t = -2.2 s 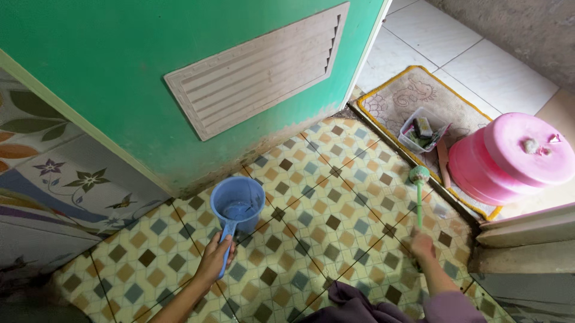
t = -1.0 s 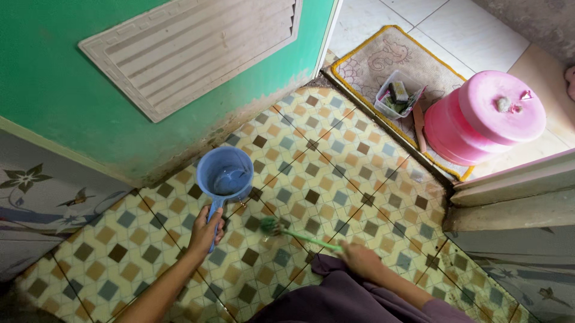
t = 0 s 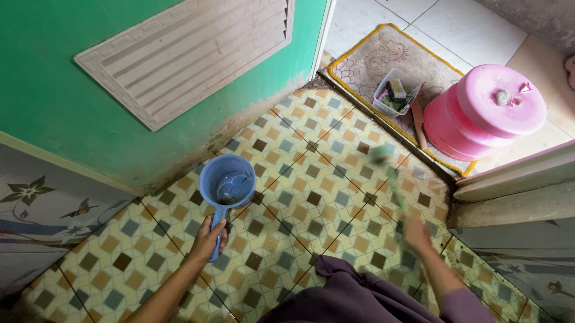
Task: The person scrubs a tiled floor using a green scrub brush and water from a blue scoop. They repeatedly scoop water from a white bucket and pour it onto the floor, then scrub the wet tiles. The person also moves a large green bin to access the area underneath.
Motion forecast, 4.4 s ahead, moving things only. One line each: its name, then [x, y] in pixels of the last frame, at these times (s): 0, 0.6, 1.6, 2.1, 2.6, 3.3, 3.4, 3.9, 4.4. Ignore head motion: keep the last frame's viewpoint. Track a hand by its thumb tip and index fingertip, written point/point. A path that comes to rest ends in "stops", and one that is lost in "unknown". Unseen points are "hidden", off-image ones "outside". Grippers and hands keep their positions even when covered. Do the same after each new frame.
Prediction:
blue plastic water scoop: [226, 186] [226, 188] [231, 184] [228, 186] [229, 184] [228, 187] [229, 187] [214, 190] [217, 190]
green long-handled scrub brush: [395, 186] [314, 217] [409, 169] [306, 213] [343, 170] [358, 168] [316, 182] [386, 153] [316, 175]
right hand: [400, 212]/[406, 224] [345, 232]/[351, 236] [403, 194]/[406, 201] [338, 229]/[341, 224] [348, 197]/[351, 202] [359, 191]/[362, 205] [335, 208]/[339, 215] [380, 178]/[380, 184] [336, 199]/[338, 200]

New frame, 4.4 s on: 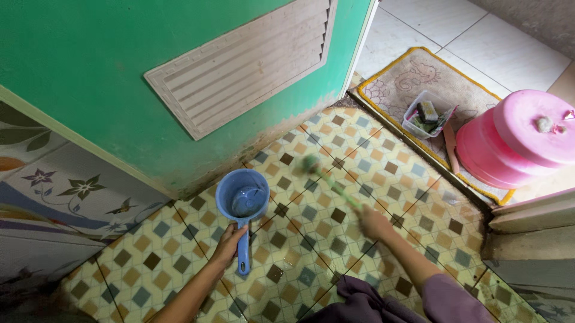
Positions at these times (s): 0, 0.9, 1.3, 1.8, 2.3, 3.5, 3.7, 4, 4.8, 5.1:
green long-handled scrub brush: [337, 188] [348, 170] [346, 153] [330, 154] [329, 151] [378, 155] [395, 164] [320, 197] [375, 175] [454, 224]
right hand: [357, 213]/[359, 215] [361, 201]/[369, 199] [351, 176]/[351, 185] [343, 177]/[350, 183] [334, 174]/[336, 180] [380, 179]/[384, 186] [390, 185]/[390, 191] [343, 217]/[350, 219] [384, 203]/[387, 214] [441, 242]/[433, 254]

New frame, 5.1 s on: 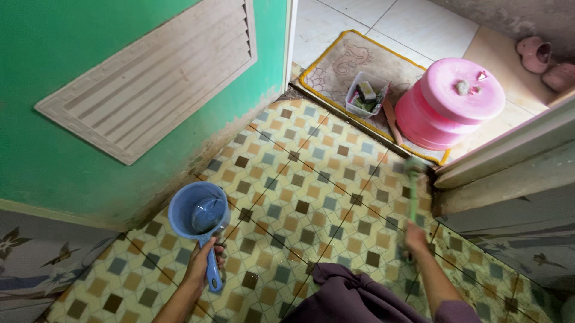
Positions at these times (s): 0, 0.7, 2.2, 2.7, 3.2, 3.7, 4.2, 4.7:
blue plastic water scoop: [199, 214] [199, 212] [198, 207] [237, 197] [295, 147] [342, 122] [357, 118] [361, 130]
green long-handled scrub brush: [413, 196] [377, 203] [390, 217] [352, 243] [404, 228] [412, 204] [353, 226] [394, 213]
left hand: [213, 238]/[218, 238] [208, 239]/[210, 239] [209, 237]/[211, 238] [231, 224]/[233, 235] [287, 176]/[285, 184] [333, 145]/[329, 153] [344, 140]/[336, 148] [343, 145]/[338, 151]
right hand: [405, 215]/[400, 228] [382, 230]/[378, 245] [406, 249]/[405, 252] [378, 265]/[379, 272] [408, 260]/[408, 258] [416, 232]/[416, 239] [387, 244]/[383, 251] [399, 243]/[395, 246]

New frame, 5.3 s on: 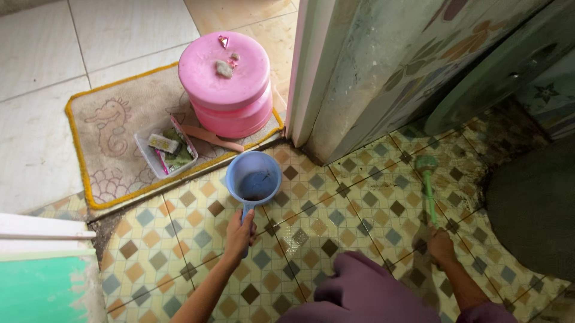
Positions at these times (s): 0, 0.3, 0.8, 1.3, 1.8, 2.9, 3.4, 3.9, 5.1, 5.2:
blue plastic water scoop: [252, 180] [250, 175] [243, 184] [274, 193] [315, 192] [361, 190] [361, 192] [379, 194] [401, 224] [401, 222]
green long-handled scrub brush: [430, 197] [328, 219] [308, 168] [395, 190] [372, 208] [474, 200] [442, 228] [385, 240] [463, 306] [462, 298]
left hand: [251, 212]/[252, 219] [251, 206]/[254, 211] [245, 214]/[247, 221] [270, 225]/[270, 232] [305, 222]/[305, 228] [342, 213]/[335, 221] [339, 215]/[337, 219] [356, 218]/[352, 223] [380, 242]/[376, 249] [380, 241]/[375, 246]
right hand: [416, 228]/[421, 231] [356, 244]/[356, 245] [332, 191]/[336, 190] [412, 219]/[416, 217] [399, 230]/[402, 235] [467, 229]/[462, 237] [445, 264]/[446, 270] [405, 278]/[408, 281] outside outside

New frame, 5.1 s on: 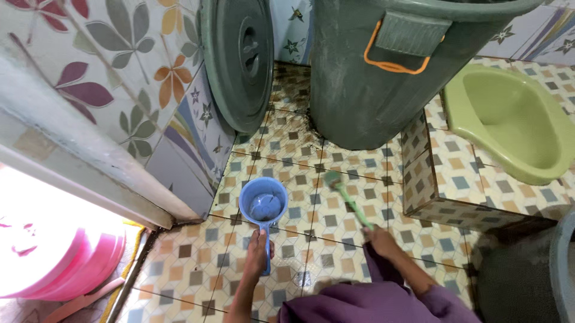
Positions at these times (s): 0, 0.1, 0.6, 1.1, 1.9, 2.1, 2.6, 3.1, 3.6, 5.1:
blue plastic water scoop: [263, 204] [265, 202] [317, 172] outside outside outside [566, 303] outside outside outside
left hand: [263, 230]/[268, 235] [265, 228]/[268, 233] [318, 204]/[322, 208] [496, 209]/[486, 192] outside outside [569, 317]/[569, 317] outside [546, 248]/[541, 235] outside
right hand: [366, 222]/[373, 227] [362, 220]/[370, 221] [331, 195]/[320, 204] outside outside outside [539, 321]/[537, 315] outside outside outside

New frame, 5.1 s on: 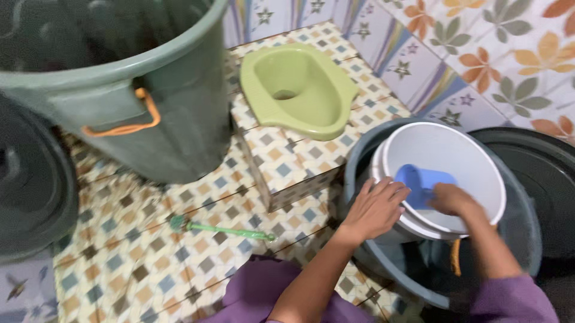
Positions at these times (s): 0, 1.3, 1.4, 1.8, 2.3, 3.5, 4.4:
blue plastic water scoop: [422, 187] [377, 191] [380, 187] [428, 163] [349, 116] [425, 183] [385, 197]
white plastic bucket: [438, 182] [424, 193] [427, 193] [427, 178] [427, 178] [427, 178] [428, 194]
left hand: [399, 209]/[405, 190] [385, 238]/[386, 237] [387, 241]/[388, 236] [374, 228]/[385, 210] [283, 208]/[280, 204] [347, 199]/[356, 184] [379, 211]/[377, 202]
right hand: [431, 204]/[437, 200] [385, 200]/[381, 203] [391, 191]/[388, 196] [456, 182]/[453, 185] [364, 158]/[367, 142] [431, 192]/[436, 187] [394, 216]/[392, 215]

